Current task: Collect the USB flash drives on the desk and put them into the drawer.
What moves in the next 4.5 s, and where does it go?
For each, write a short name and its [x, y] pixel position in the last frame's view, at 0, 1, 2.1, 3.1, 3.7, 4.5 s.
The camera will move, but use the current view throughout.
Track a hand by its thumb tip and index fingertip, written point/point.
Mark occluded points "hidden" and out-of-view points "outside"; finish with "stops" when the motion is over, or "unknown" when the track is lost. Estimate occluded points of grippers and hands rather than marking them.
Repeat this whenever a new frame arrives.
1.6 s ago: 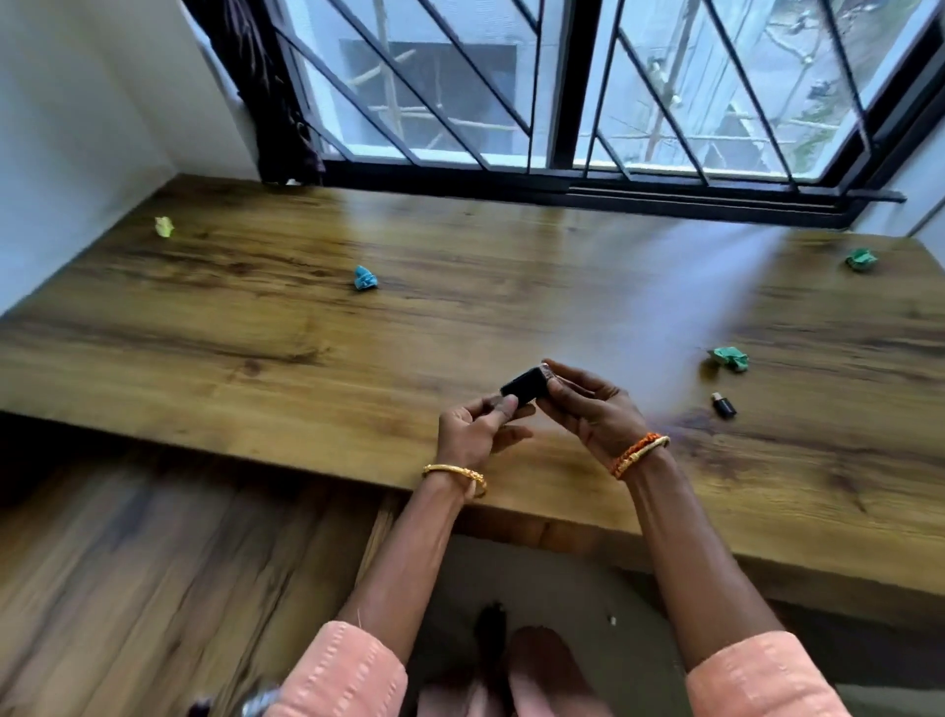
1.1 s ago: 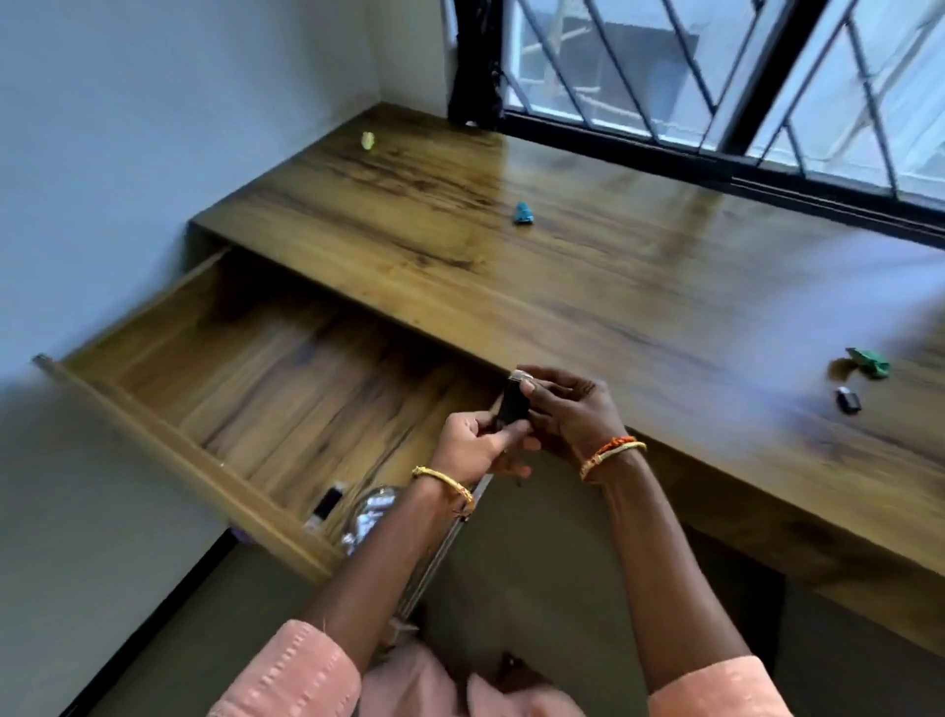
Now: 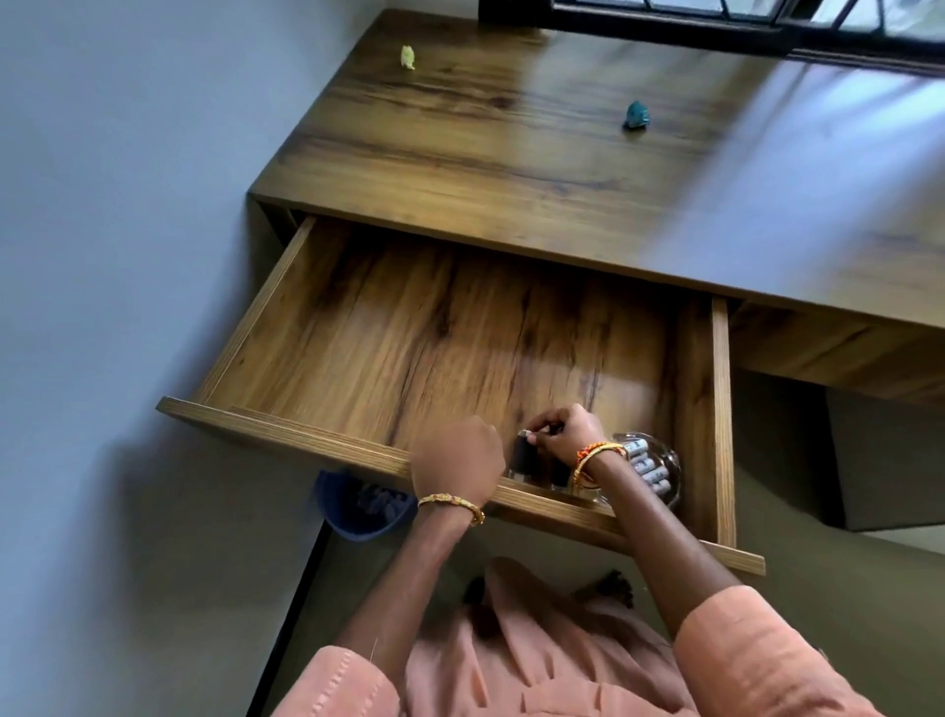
small black USB flash drive: outside outside hidden [475, 451] [475, 457] [476, 467]
left hand: [490, 417]/[485, 428] [806, 303]/[792, 292] [858, 316]/[843, 300] [443, 429]/[441, 432] [442, 433]/[441, 431] [438, 414]/[434, 430]
right hand: [530, 434]/[527, 429] outside outside [469, 437]/[472, 431] [484, 446]/[494, 434] [489, 418]/[488, 422]

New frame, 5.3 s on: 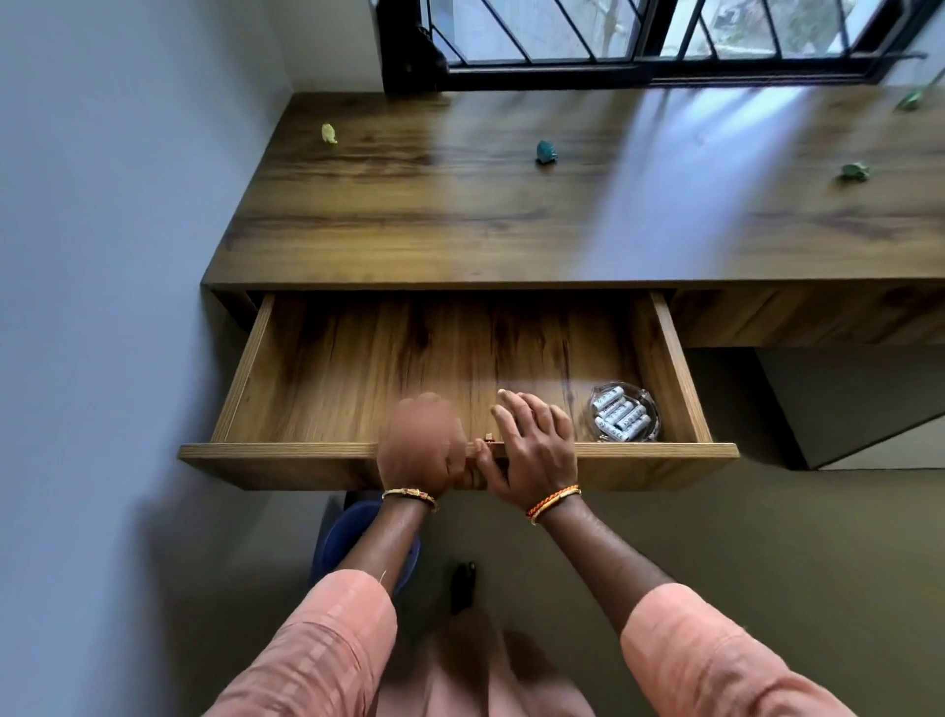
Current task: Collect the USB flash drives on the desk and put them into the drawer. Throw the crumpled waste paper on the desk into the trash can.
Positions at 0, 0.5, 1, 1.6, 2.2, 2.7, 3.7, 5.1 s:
wooden desk drawer: [461, 384] [460, 346] [459, 323] [460, 312] [453, 301] hidden hidden hidden
crumpled yellow paper: [328, 133] [328, 133] [328, 133] [328, 133] [328, 133] [328, 133] [347, 158] hidden
crumpled blue paper: [546, 152] [546, 152] [546, 152] [546, 152] [546, 152] [546, 140] [391, 127] hidden
left hand: [453, 419]/[445, 412] [466, 351]/[453, 290] [460, 311]/[469, 268] [461, 299]/[474, 269] [448, 239]/[449, 255] [368, 151]/[326, 138] [348, 162]/[356, 146] [360, 571]/[363, 570]
right hand: [481, 438]/[501, 414] [471, 352]/[499, 290] [480, 310]/[490, 270] [482, 308]/[486, 271] [509, 223]/[504, 226] [514, 148]/[533, 136] [395, 135]/[391, 126] [377, 519]/[380, 524]

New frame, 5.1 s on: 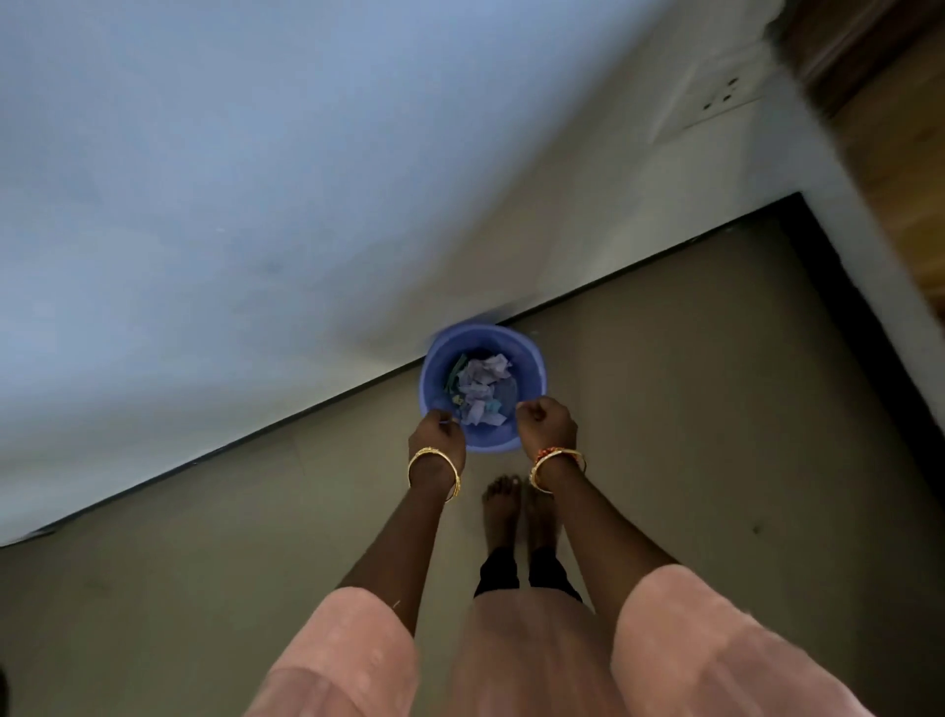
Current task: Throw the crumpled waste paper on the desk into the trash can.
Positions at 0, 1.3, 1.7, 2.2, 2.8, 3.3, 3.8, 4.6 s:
crumpled green paper: hidden hidden hidden hidden hidden hidden outside [482, 458]
crumpled green paper: hidden hidden hidden hidden hidden hidden outside [536, 415]

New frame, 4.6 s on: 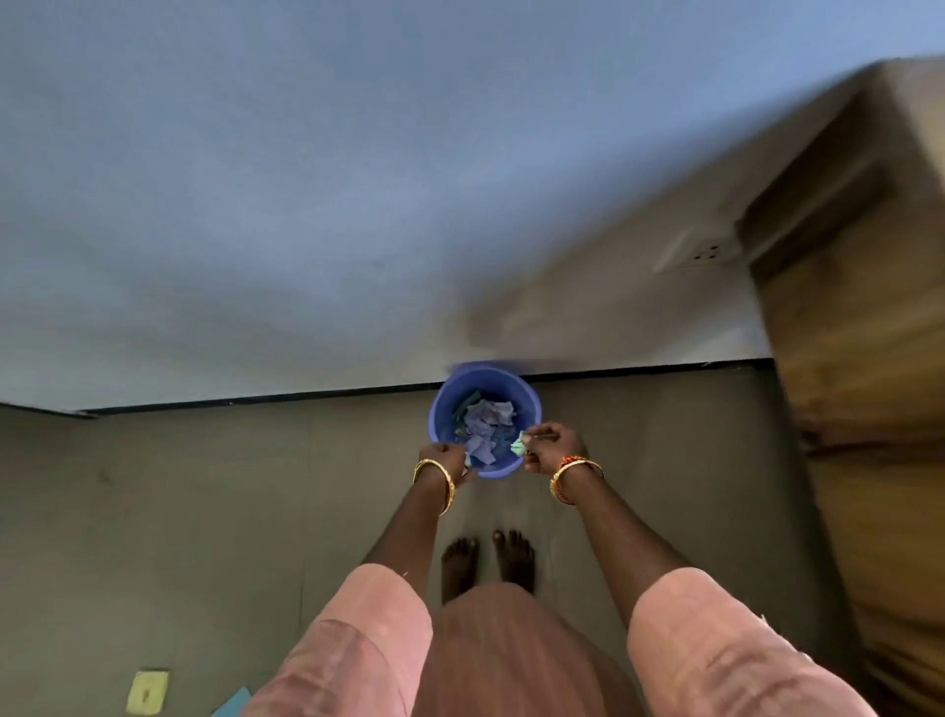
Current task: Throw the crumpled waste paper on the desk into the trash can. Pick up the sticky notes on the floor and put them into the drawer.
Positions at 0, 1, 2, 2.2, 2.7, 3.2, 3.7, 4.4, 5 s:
blue sticky note pad: [233, 705] [233, 705] [233, 705] [233, 705] [233, 705] [233, 705] [244, 708] outside [224, 710]
left hand: [469, 457]/[471, 451] [461, 440]/[462, 435] [294, 710]/[252, 659] outside outside outside outside outside outside
right hand: [524, 445]/[531, 439] [515, 422]/[514, 436] [318, 651]/[332, 587] outside/[228, 698] outside outside outside/[229, 694] outside outside

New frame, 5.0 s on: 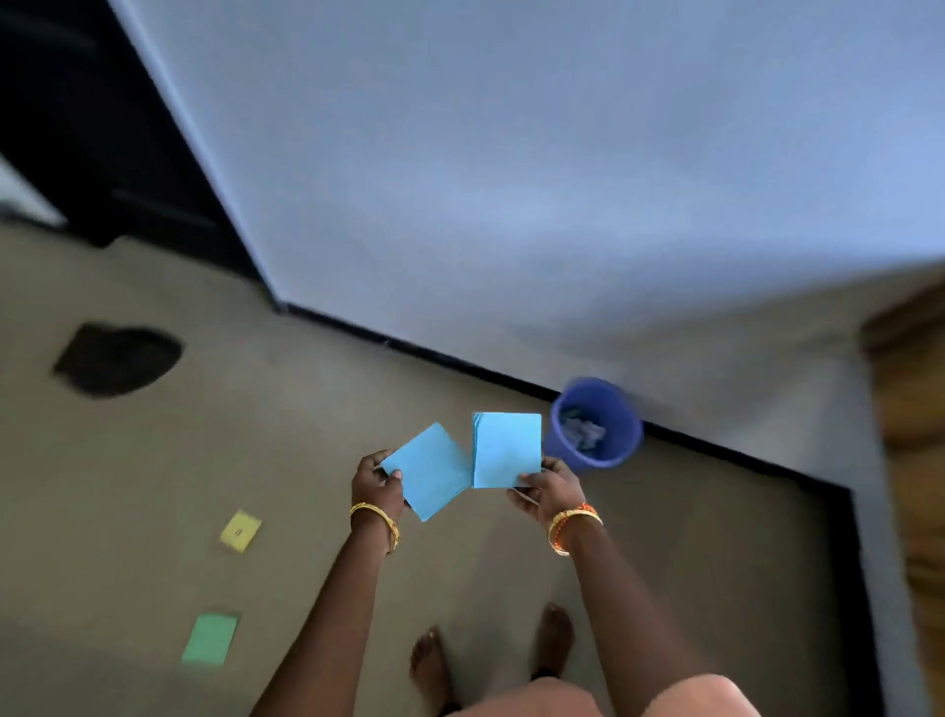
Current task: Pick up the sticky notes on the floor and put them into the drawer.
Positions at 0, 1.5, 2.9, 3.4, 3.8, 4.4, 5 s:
blue sticky note pad: [428, 472] outside hidden hidden hidden hidden hidden
blue sticky note pad: [506, 449] outside hidden hidden hidden hidden hidden
green sticky note pad: [210, 639] [210, 639] [210, 639] [210, 639] [210, 639] [209, 636] [192, 610]
left hand: [396, 476]/[396, 453] outside [501, 452]/[468, 418] [163, 631]/[133, 626] [158, 660]/[137, 665] [223, 623]/[211, 667] [203, 615]/[202, 627]
right hand: [520, 487]/[527, 466] outside [567, 429]/[572, 393] [228, 569]/[225, 536] [202, 556]/[203, 538] [235, 546]/[261, 517] [227, 548]/[234, 535]

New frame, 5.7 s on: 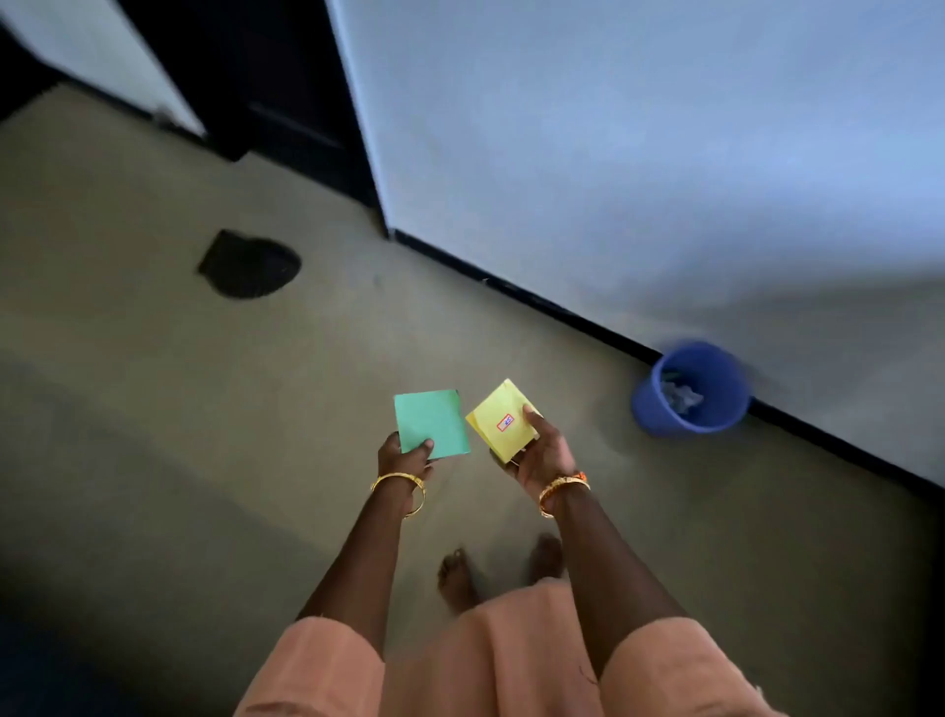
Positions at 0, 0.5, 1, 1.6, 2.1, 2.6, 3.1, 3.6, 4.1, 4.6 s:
green sticky note pad: [431, 423] [857, 405] outside outside outside outside stops
yellow sticky note pad: [505, 420] outside outside outside outside outside stops
left hand: [431, 447]/[422, 438] [816, 419]/[824, 405] outside outside outside outside outside outside outside outside
right hand: [517, 413]/[510, 417] outside outside outside outside outside outside outside outside outside

